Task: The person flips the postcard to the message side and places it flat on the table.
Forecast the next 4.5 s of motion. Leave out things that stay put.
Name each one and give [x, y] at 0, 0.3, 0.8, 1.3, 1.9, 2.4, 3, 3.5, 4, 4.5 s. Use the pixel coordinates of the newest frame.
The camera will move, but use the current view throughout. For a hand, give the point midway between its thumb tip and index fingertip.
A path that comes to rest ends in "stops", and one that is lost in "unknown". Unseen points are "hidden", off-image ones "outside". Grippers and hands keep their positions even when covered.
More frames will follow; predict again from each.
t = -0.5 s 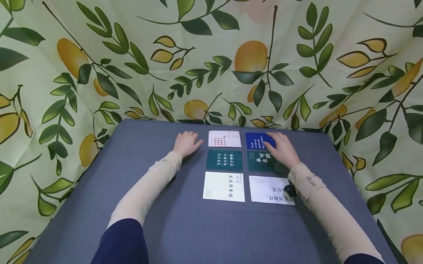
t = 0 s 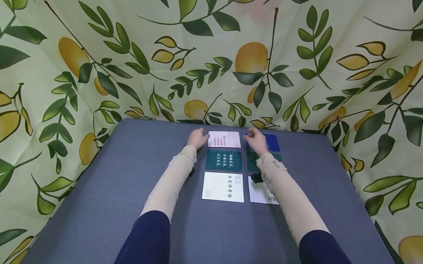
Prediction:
pink postcard with red lettering: [224, 139] [224, 139] [224, 139] [223, 138] [224, 133] [223, 130] [223, 135] [224, 139] stops
left hand: [209, 134] [211, 136] [211, 135] [211, 135] [211, 128] [211, 127] [212, 136] [212, 142] stops
right hand: [249, 133] [246, 136] [242, 139] [242, 138] [241, 132] [241, 129] [240, 138] [240, 143] stops

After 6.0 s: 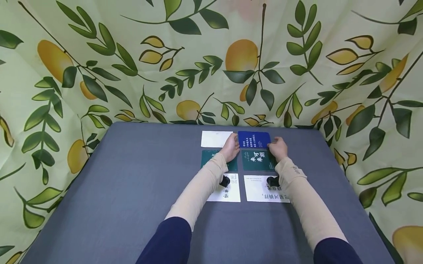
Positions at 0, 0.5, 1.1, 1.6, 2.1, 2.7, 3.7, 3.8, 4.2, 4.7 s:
left hand: [239, 136] [238, 134] [240, 132] [241, 130] [243, 134] [246, 141] [248, 149] [248, 149] [248, 150] [245, 147]

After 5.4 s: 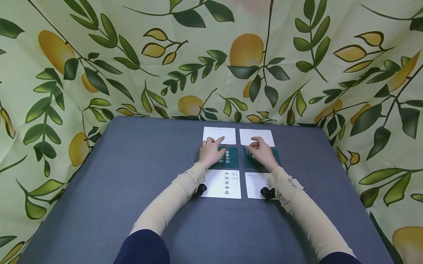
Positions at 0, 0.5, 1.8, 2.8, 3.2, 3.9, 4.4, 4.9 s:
teal postcard with small lettering: [223, 158] [221, 157] [221, 149] [221, 148] [221, 146] [222, 146] [219, 149] [219, 154]
left hand: [227, 143] [213, 150] [206, 154] [203, 147] [203, 144] [205, 147] [205, 151] [206, 156]
right hand: [252, 143] [240, 155] [240, 152] [243, 148] [244, 147] [243, 147] [239, 149] [237, 156]

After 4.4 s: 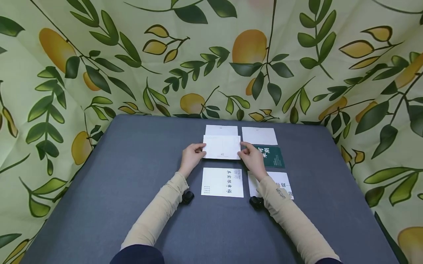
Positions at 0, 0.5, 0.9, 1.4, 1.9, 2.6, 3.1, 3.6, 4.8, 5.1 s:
left hand: [207, 149] [208, 155] [208, 156] [208, 157] [210, 154] [245, 148] [256, 155] [255, 154] [247, 153] [248, 151]
right hand: [242, 148] [239, 155] [238, 156] [238, 157] [240, 154] [266, 150] [283, 153] [283, 156] [285, 154] [285, 152]

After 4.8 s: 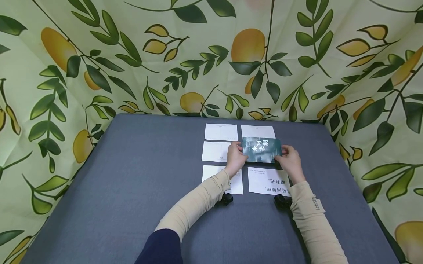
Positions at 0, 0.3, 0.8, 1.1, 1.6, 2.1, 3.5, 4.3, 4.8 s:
right hand: [284, 151] [284, 149] [286, 146] [287, 146] [288, 145] [285, 147] [283, 157] [283, 158] [276, 155]

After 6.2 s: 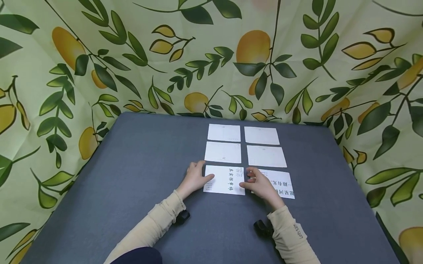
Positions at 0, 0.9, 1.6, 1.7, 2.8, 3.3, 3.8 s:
white postcard with green lettering: [224, 180] [224, 177] [225, 172] [226, 172] [227, 167] [224, 174] [223, 179]
right hand: [246, 178] [245, 179] [248, 173] [248, 172] [252, 167] [244, 176] [241, 180]

